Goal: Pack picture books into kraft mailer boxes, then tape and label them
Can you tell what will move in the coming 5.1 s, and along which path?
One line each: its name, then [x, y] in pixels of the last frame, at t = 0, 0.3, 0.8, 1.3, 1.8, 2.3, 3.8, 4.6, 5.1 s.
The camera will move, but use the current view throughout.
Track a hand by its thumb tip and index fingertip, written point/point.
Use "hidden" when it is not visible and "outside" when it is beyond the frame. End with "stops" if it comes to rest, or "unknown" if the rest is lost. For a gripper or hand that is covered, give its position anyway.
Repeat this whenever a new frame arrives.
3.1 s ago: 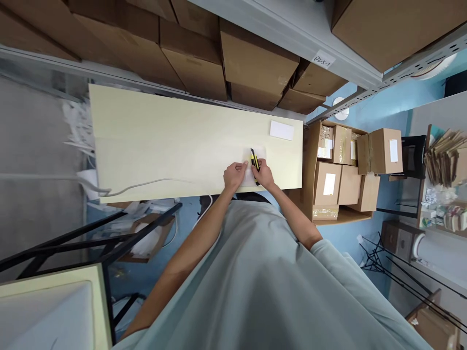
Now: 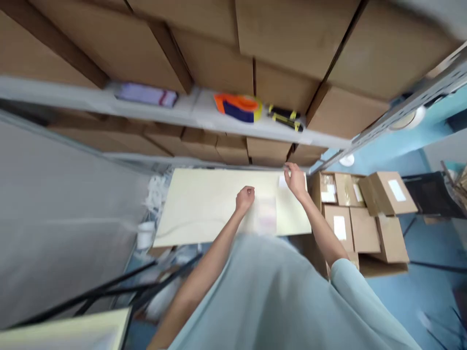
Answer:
foam-wrapped pink and yellow picture book: [266, 214] [266, 213] [265, 213] [266, 214] [278, 213] [257, 209] [173, 217] [181, 189] [182, 188]
left hand: [252, 190]/[256, 190] [254, 210]/[258, 215] [258, 214]/[256, 213] [258, 217]/[257, 212] [274, 210]/[271, 211] [261, 207]/[259, 209] [157, 215]/[169, 207] [170, 193]/[168, 190] [167, 197]/[167, 191]
right hand: [287, 169]/[284, 164] [280, 214]/[282, 211] [270, 213]/[275, 211] [266, 212]/[271, 216] [282, 210]/[284, 208] [257, 210]/[259, 207] [161, 219]/[176, 222] [183, 196]/[183, 191] [187, 200]/[187, 197]

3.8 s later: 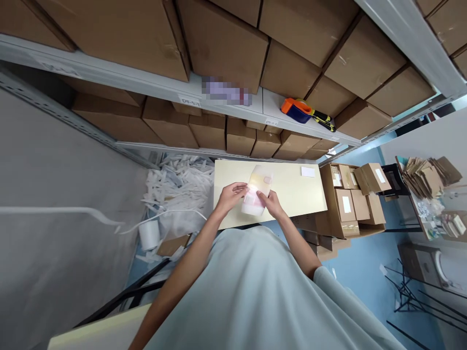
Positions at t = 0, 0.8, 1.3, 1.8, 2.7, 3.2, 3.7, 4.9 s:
foam-wrapped pink and yellow picture book: [256, 192] [227, 175] stops
kraft mailer box: hidden hidden hidden hidden outside outside outside [294, 184]
left hand: [250, 189]/[246, 185] [221, 178]/[218, 175] [220, 182]/[218, 176] [197, 216]/[187, 213] outside outside unknown
right hand: [256, 191]/[257, 195] [233, 180]/[231, 176] [236, 184]/[235, 181] [246, 192]/[242, 191] outside outside outside [309, 182]/[306, 176]

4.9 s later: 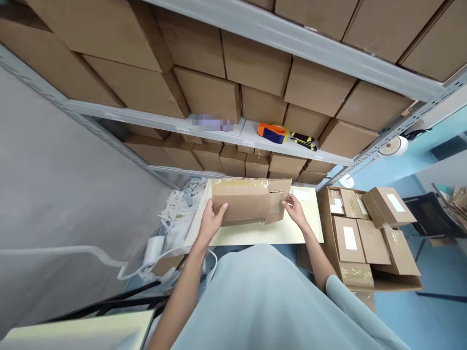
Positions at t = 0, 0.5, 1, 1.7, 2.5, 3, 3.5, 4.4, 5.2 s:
kraft mailer box: [250, 200] [265, 208] [260, 221] [260, 221] [258, 210] stops
left hand: [227, 205]/[222, 200] [244, 200]/[246, 202] [242, 207]/[243, 205] unknown
right hand: [281, 202]/[283, 196] [283, 211]/[281, 209] [283, 217]/[279, 217] [279, 206]/[278, 208] [270, 210]/[271, 205] [277, 208]/[278, 203] [279, 205]/[277, 207] unknown

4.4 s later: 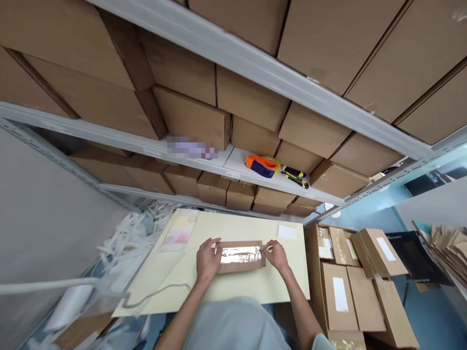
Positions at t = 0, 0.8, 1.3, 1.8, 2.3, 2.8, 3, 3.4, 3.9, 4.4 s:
orange and blue tape dispenser: [262, 165] [258, 163] [249, 208] [234, 267] [235, 274] [238, 288] [241, 297] [252, 258] [249, 253] [248, 253]
left hand: [219, 243]/[222, 239] [242, 185]/[247, 183] [213, 215]/[217, 209] [215, 247]/[223, 240] [228, 256]/[229, 253] [225, 272]/[225, 276] [211, 278]/[212, 282] [194, 261]/[193, 265] [198, 258]/[197, 261] unknown

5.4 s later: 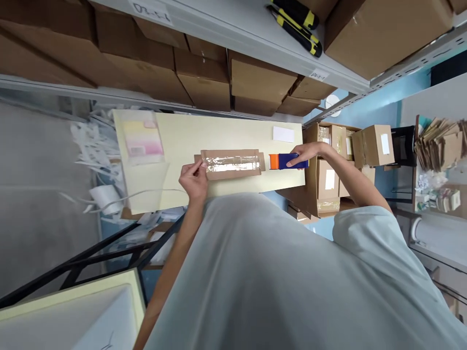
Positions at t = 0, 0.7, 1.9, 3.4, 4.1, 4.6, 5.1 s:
orange and blue tape dispenser: [287, 161] [283, 157] outside stops
left hand: [204, 163]/[202, 160] [204, 164]/[200, 160] [200, 151]/[186, 138] [198, 166]/[198, 160] [199, 156]/[200, 154] [188, 173]/[167, 163] [220, 180]/[213, 166]
right hand: [286, 170]/[292, 168] [274, 163]/[277, 160] [249, 133]/[255, 112] [257, 164]/[259, 161] [255, 153]/[253, 158] [263, 163]/[264, 158] [244, 161]/[242, 157]

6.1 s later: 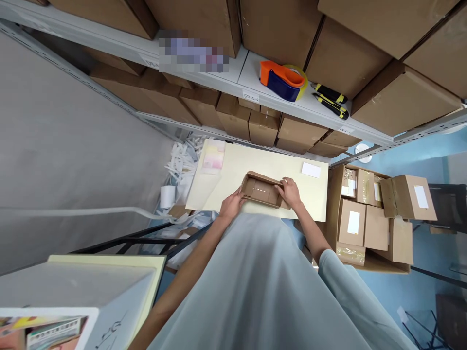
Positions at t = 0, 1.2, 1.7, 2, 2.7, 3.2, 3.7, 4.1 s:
foam-wrapped pink and yellow picture book: [213, 157] [211, 154] [206, 155] [204, 156] [258, 184] [258, 188] stops
left hand: [244, 201]/[248, 198] [205, 159]/[206, 153] [202, 156]/[206, 154] [194, 151]/[203, 152] [255, 179]/[259, 181] [248, 186]/[255, 185] [252, 185]/[254, 188] [229, 184]/[222, 174]
right hand: [278, 182]/[279, 183] [209, 160]/[214, 157] [203, 154]/[204, 156] [201, 156]/[206, 155] [266, 185]/[262, 176] [269, 187]/[265, 187] [267, 191]/[265, 188] [289, 192]/[292, 189]

